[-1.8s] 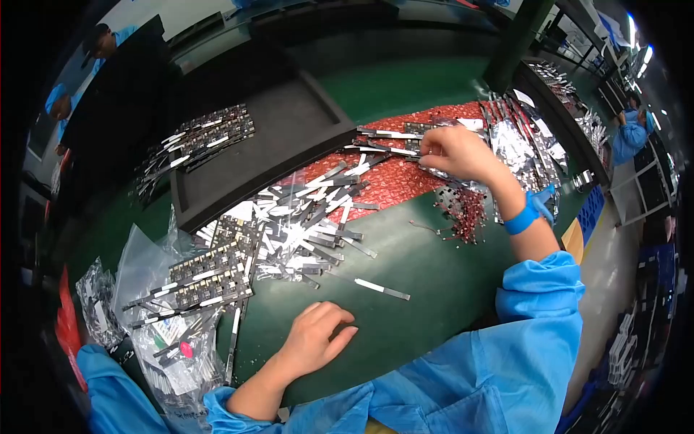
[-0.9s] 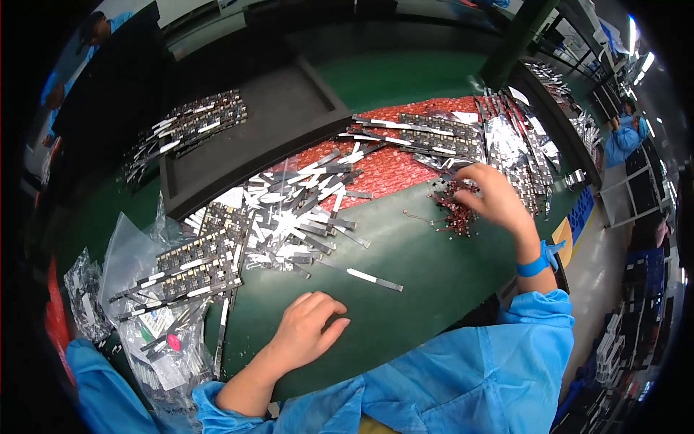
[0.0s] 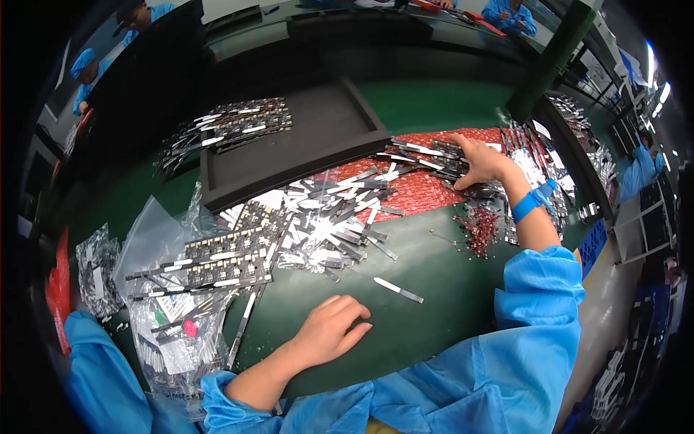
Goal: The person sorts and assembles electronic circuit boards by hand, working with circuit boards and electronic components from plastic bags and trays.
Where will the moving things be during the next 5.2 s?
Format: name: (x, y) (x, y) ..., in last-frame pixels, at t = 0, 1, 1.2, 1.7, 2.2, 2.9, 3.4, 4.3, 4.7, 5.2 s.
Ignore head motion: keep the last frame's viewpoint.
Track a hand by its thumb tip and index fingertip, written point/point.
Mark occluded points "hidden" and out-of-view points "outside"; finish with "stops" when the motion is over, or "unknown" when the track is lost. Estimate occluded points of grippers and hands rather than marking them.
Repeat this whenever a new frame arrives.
black circuit board panel with flex cables: (450, 159) (539, 122) (545, 118) (175, 120) (206, 268) (185, 220) (225, 239) (308, 308) (300, 320) (300, 320)
stack of circuit board panels with flex cables: (228, 255) (228, 255) (228, 255) (228, 255) (235, 250) (246, 243) (299, 282) hidden hidden hidden
clear plastic bag of flex cables: (309, 220) (309, 220) (309, 220) (309, 220) (309, 220) (309, 220) (309, 220) (309, 220) (287, 217) (288, 220)
left hand: (365, 326)/(363, 317) (367, 327)/(365, 318) (364, 327)/(361, 318) (379, 321)/(374, 311) (388, 322)/(385, 308) (301, 269)/(265, 244) (285, 319)/(272, 260) (298, 312)/(287, 292) (305, 259)/(303, 223) (317, 275)/(309, 223)
right hand: (460, 185)/(449, 137) (550, 159)/(548, 96) (558, 155)/(560, 89) (259, 199)/(170, 33) (234, 292)/(195, 240) (236, 233)/(169, 189) (271, 256)/(213, 206) (323, 208)/(328, 191) (331, 175)/(355, 168) (324, 181)/(350, 179)

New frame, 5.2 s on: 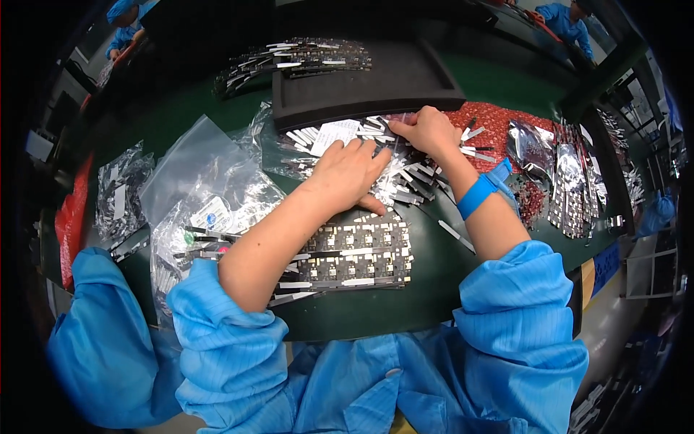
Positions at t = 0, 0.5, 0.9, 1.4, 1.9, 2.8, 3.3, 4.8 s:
clear plastic bag of flex cables: (352, 154) (350, 150) (352, 144) (341, 134) (381, 81) (394, 136) (419, 98) (135, 78)
small bunch of black and white flex cables: hidden hidden hidden hidden hidden (489, 172) (489, 172) (351, 86)
left hand: (378, 211)/(380, 157) (388, 183)/(395, 155) (382, 156)/(392, 133) (374, 129)/(384, 116) (370, 51)/(367, 63) (404, 118)/(389, 76) (353, 9)/(379, 23) unknown
right hand: (395, 124)/(418, 129) (404, 113)/(407, 123) (388, 118)/(394, 123) (434, 227)/(437, 219) (414, 97)/(411, 49) (416, 115)/(412, 91) (419, 48)/(418, 43) (352, 88)/(363, 90)

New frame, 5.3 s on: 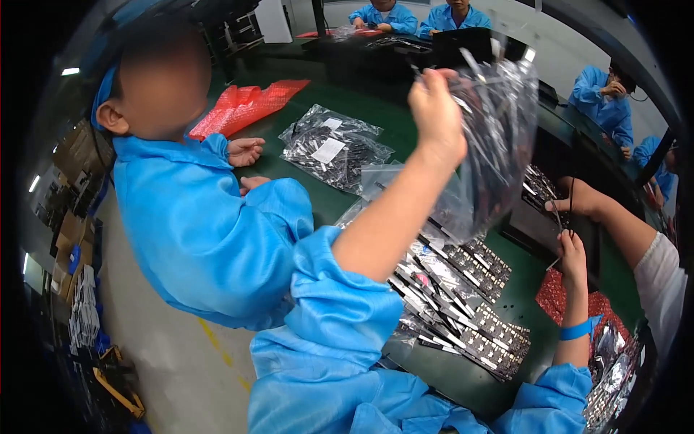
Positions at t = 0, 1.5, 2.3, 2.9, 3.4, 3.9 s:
clear plastic bag of flex cables: (488, 146) (338, 146) stops
small bunch of black and white flex cables: (563, 230) (466, 167) (374, 136) hidden hidden hidden
pile of circuit boards with cables and red wires: (539, 187) (539, 187) (539, 187) (539, 187) (539, 187) (552, 227)
left hand: (422, 65)/(449, 74) (466, 177)/(464, 185) (475, 210)/(480, 193) (469, 296)/(471, 297) (493, 378)/(479, 375) (483, 417)/(500, 414)
right hand: (562, 229)/(558, 238) (450, 193)/(463, 162) (566, 237)/(550, 225) (550, 313)/(538, 285) (555, 330)/(562, 323) (582, 255)/(588, 249)

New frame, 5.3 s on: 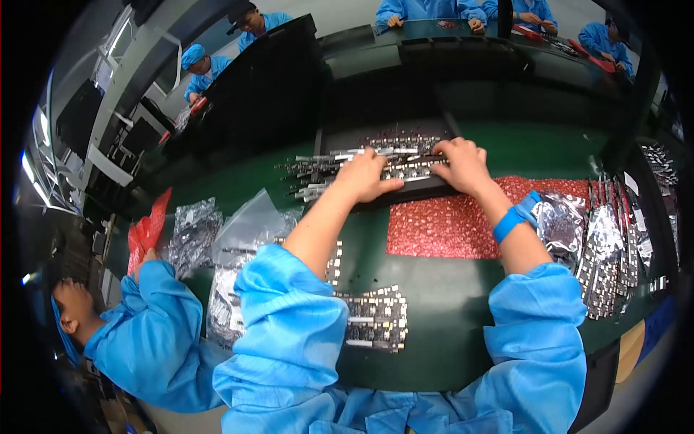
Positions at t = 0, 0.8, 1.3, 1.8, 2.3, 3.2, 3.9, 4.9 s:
black circuit board panel with flex cables: (374, 320) (374, 320) (365, 317) (339, 324) (337, 325) (396, 334) (395, 337) (400, 317)
left hand: (398, 181)/(381, 162) (359, 387)/(353, 381) (355, 397)/(354, 388) (329, 343)/(335, 325) (307, 330)/(302, 292) (389, 298)/(392, 296) stops
right hand: (437, 167)/(439, 151) (388, 346)/(372, 306) (395, 349)/(367, 302) (366, 365)/(351, 309) (408, 317)/(390, 291) (405, 302)/(398, 292) (406, 295)/(400, 291) (406, 298)/(399, 287)

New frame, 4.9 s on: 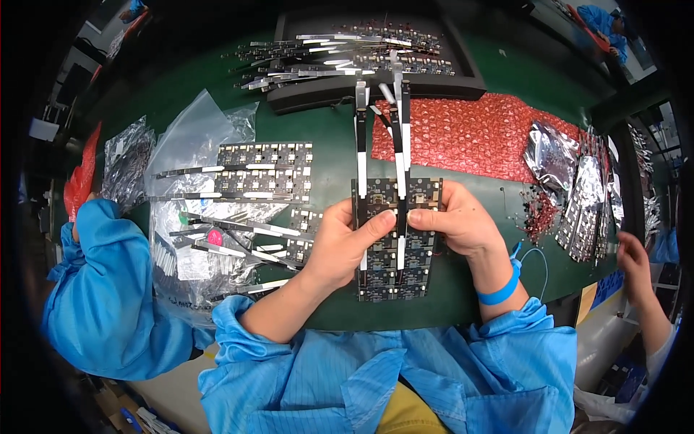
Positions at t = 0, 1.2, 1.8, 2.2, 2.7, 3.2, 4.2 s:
black circuit board panel with flex cables: (398, 239) (395, 219) (388, 221) (387, 201) (383, 203) (380, 179) (331, 194)
left hand: (390, 214)/(394, 208) (393, 219)/(396, 201) (389, 212)/(392, 202) (392, 223)/(390, 199) (389, 222)/(392, 201) (390, 228)/(392, 203) (349, 217)/(339, 194)
right hand: (412, 215)/(398, 200) (411, 215)/(399, 202) (409, 211)/(391, 199) (405, 220)/(390, 203) (405, 221)/(387, 204) (406, 221)/(391, 200) (425, 246)/(427, 240)

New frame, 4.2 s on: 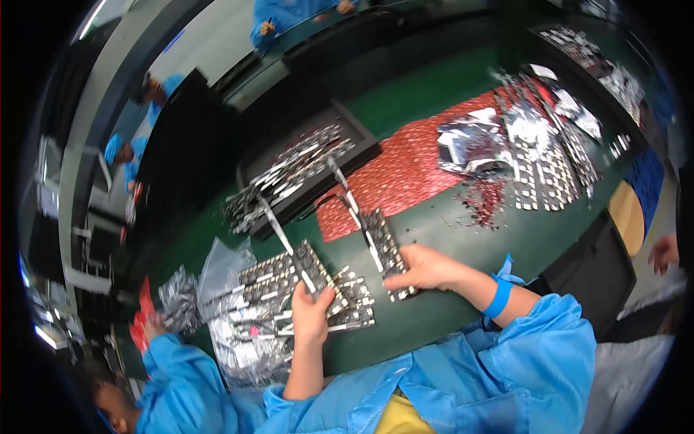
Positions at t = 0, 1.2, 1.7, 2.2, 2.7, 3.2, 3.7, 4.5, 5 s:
black circuit board panel with flex cables: (318, 277) (362, 300) hidden hidden hidden hidden hidden hidden hidden
narrow circuit board strip with flex cable: (387, 253) (398, 264) stops
silver antistatic bag with green sticker: (473, 146) (465, 152) (471, 98) (577, 67) (553, 84) (598, 89) (606, 65) (586, 123) (579, 115)
silver antistatic bag with white label: (575, 112) (575, 112) (575, 112) (575, 112) (576, 98) (576, 87) (582, 72) (580, 129) hidden
left hand: (330, 288)/(320, 275) (444, 169)/(432, 146) (466, 97)/(464, 101) (506, 143)/(502, 135) (483, 140)/(482, 133) (552, 141)/(549, 129) (571, 140)/(565, 117) (570, 141)/(558, 119) (566, 143)/(558, 123)
right hand: (385, 285)/(390, 279) (475, 120)/(487, 112) (490, 78)/(491, 66) (586, 70)/(585, 72) (560, 80)/(565, 87) (604, 89)/(601, 91) (610, 68)/(604, 66) (596, 116)/(608, 115) (572, 138)/(578, 113)

